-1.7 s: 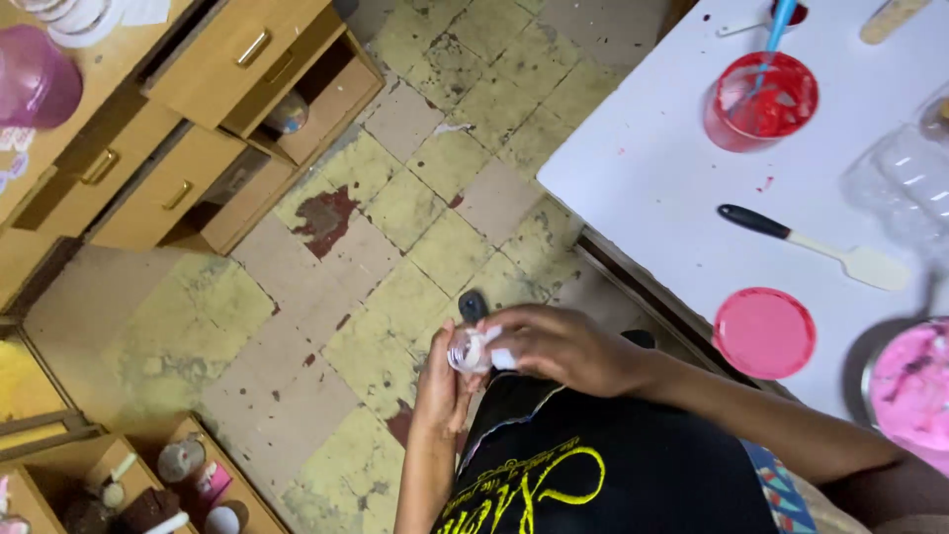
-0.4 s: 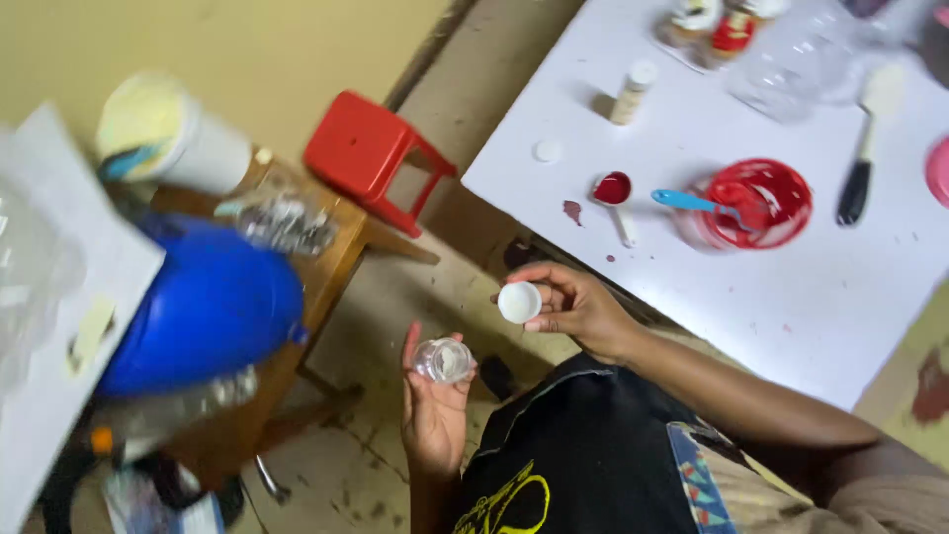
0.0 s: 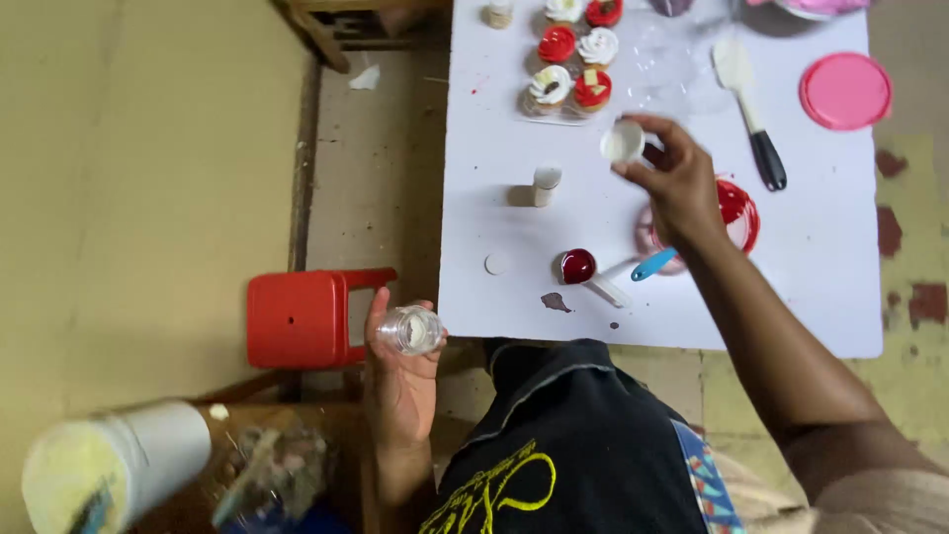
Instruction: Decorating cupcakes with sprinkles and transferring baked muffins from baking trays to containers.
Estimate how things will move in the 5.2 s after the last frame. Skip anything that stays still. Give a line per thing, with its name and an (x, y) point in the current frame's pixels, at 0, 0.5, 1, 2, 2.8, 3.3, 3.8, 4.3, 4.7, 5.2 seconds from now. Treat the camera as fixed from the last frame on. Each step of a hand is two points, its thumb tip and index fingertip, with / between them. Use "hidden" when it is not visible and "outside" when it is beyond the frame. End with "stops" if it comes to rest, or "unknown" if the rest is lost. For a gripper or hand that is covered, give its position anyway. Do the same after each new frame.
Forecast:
small clear sprinkle jar: (411, 329) (355, 178) (359, 99) (380, 93) (395, 90) (445, 103) (437, 159) (425, 198) (453, 194) (446, 186)
white sprinkle jar cap: (623, 142) (573, 20) (568, 9) (615, 23) (613, 15) (445, 33) (441, 91) (427, 136) (469, 171) (450, 170)
left hand: (385, 354)/(384, 299) (325, 162)/(350, 154) (331, 72)/(369, 89) (356, 63)/(390, 84) (373, 63)/(405, 87) (437, 80)/(462, 111) (442, 134)/(458, 160) (441, 170)/(442, 203) (449, 177)/(463, 187) (443, 208)/(470, 180)
right hand: (610, 170)/(624, 126) (572, 49)/(582, 17) (569, 46)/(581, 10) (611, 64)/(627, 27) (606, 48)/(639, 36) (444, 89)/(443, 45) (431, 130)/(443, 105) (414, 157)/(439, 139) (455, 180)/(477, 174) (455, 178)/(484, 161)

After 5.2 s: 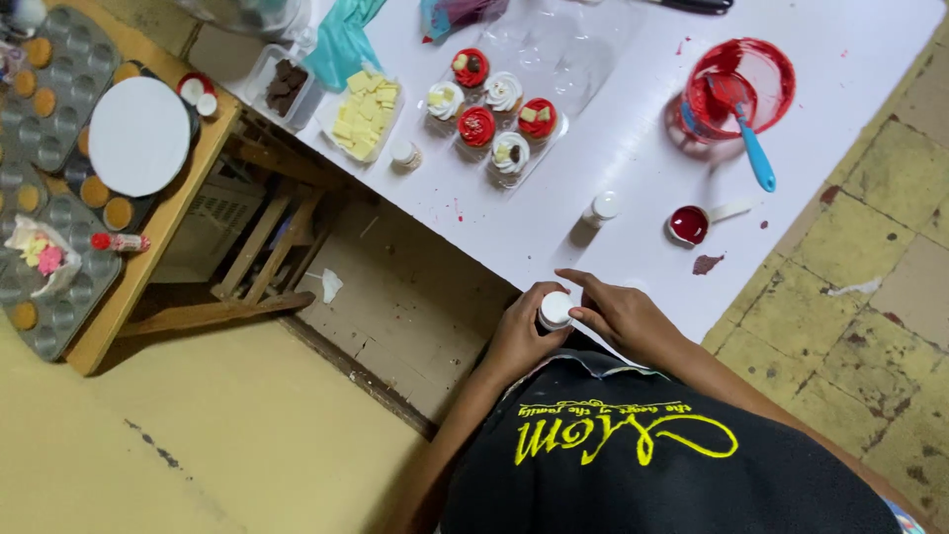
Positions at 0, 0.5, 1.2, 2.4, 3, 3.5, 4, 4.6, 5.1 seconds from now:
small clear sprinkle jar: (553, 314) (372, 215) (344, 182) hidden hidden (400, 52) (395, 46) stops
white sprinkle jar cap: (556, 307) (374, 213) (345, 181) hidden hidden hidden (389, 35) stops
small white-capped jar of gold sprinkles: (405, 157) (405, 157) (405, 157) hidden hidden (407, 30) (401, 19) stops
left hand: (571, 330)/(562, 290) (398, 224)/(377, 204) (356, 193)/(342, 167) (409, 190)/(416, 157) (406, 55)/(404, 8) (405, 69)/(407, 9) (433, 49)/(441, 63) (430, 76)/(442, 91) (405, 58)/(432, 63)
right hand: (569, 309)/(563, 271) (487, 252)/(485, 227) (390, 207)/(381, 189) (421, 182)/(426, 162) (495, 194)/(493, 182) (527, 174)/(521, 164) (586, 89)/(625, 70) (623, 15)/outside (529, 134)/(524, 130)

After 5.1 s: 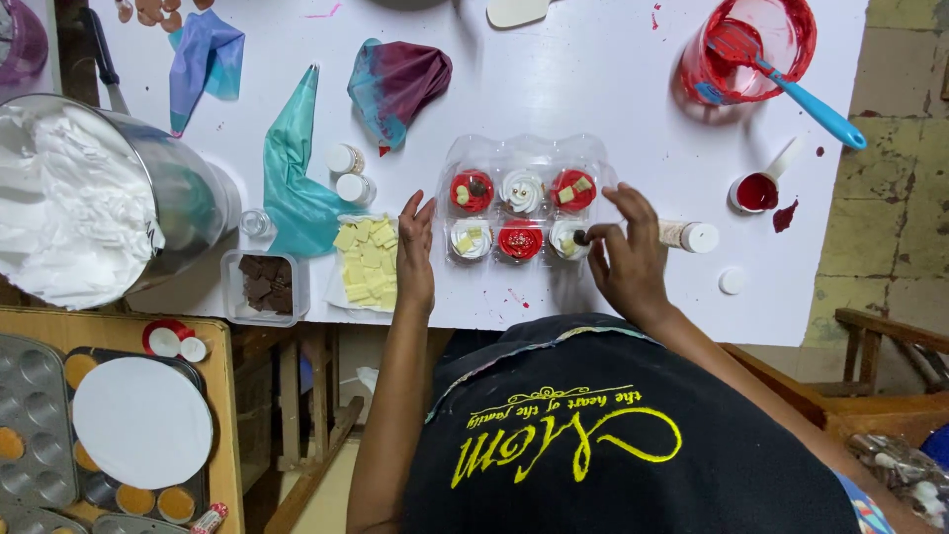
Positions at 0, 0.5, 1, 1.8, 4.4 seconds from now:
clear clamshell box of six cupcakes: (522, 211) (522, 208) (518, 211) (532, 213) (556, 193)
left hand: (404, 219)/(418, 194) (439, 208)/(428, 178) (418, 202)/(427, 196) (441, 228)/(447, 222) (468, 241)/(478, 231)
right hand: (598, 232)/(596, 235) (598, 229)/(590, 198) (633, 140)/(611, 105) (652, 63)/(656, 39) (600, 126)/(600, 128)

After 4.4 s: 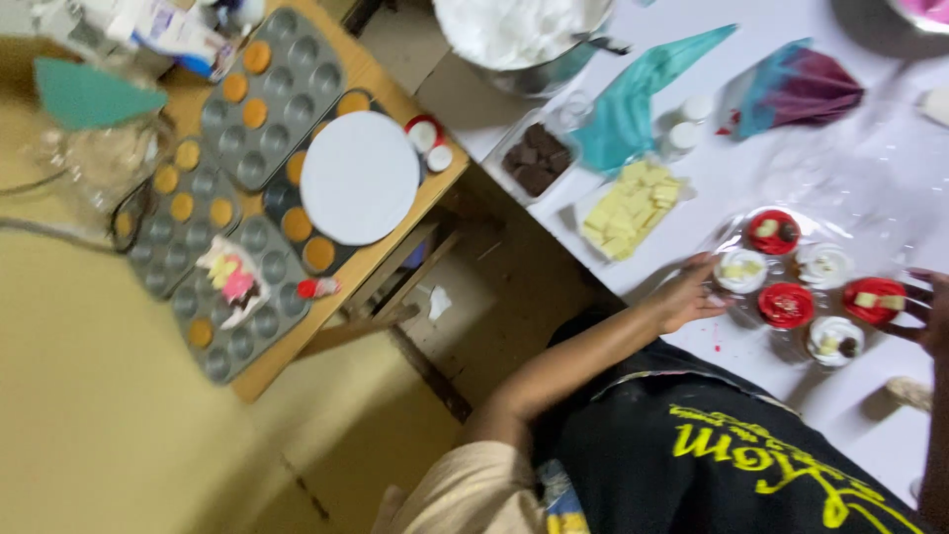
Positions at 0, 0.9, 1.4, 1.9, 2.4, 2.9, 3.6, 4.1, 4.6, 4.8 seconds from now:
clear clamshell box of six cupcakes: (805, 286) (784, 240) (801, 241) (783, 239) (818, 246) (848, 244) (883, 244) (867, 246) (845, 246) (834, 246)
left hand: (711, 257)/(715, 259) (719, 220)/(721, 233) (739, 215)/(741, 231) (708, 209)/(713, 220) (705, 224)/(705, 226) (708, 227)/(705, 225) (828, 167)/(809, 142) (833, 216)/(793, 169) (795, 226)/(743, 194) (794, 228)/(739, 197)
right hand: (912, 264)/(903, 266) (904, 241)/(881, 229) (904, 245)/(897, 227) (920, 218)/(911, 218) outside outside outside (898, 328)/(943, 320) (886, 330)/(921, 322) (855, 337)/(880, 334)

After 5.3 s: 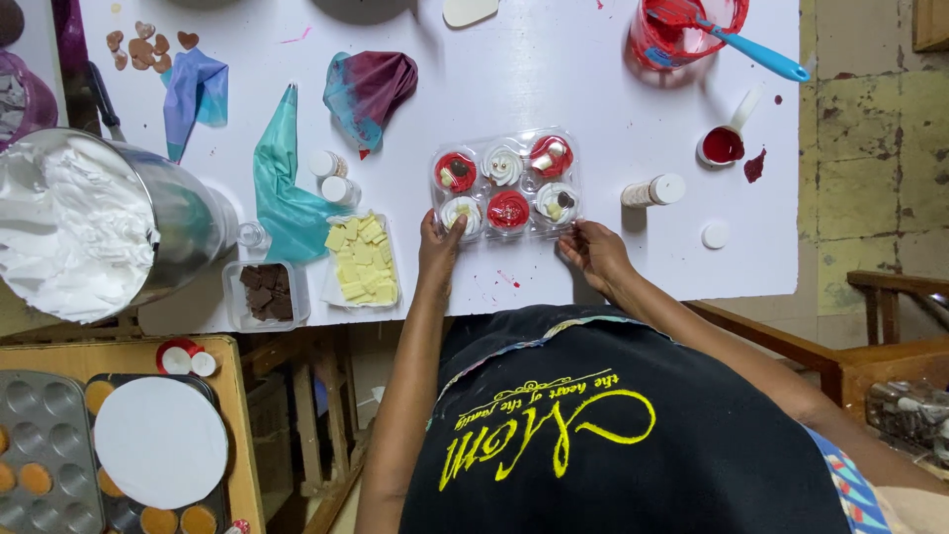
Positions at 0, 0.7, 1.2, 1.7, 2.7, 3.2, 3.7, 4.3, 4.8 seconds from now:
clear clamshell box of six cupcakes: (506, 185) (506, 188) (505, 187) (503, 184) (517, 127) outside outside outside hidden
left hand: (463, 214)/(432, 211) (448, 240)/(449, 237) (450, 240)/(450, 237) (449, 242)/(451, 238) (426, 227)/(439, 213) (448, 229)/(461, 217) (464, 225)/(478, 218) (480, 217)/(491, 212) (457, 233)/(469, 220)
right hand: (575, 223)/(577, 224) (574, 222)/(574, 222) (576, 219)/(575, 219) (577, 211)/(575, 213) (623, 148)/(611, 154) outside outside outside unknown

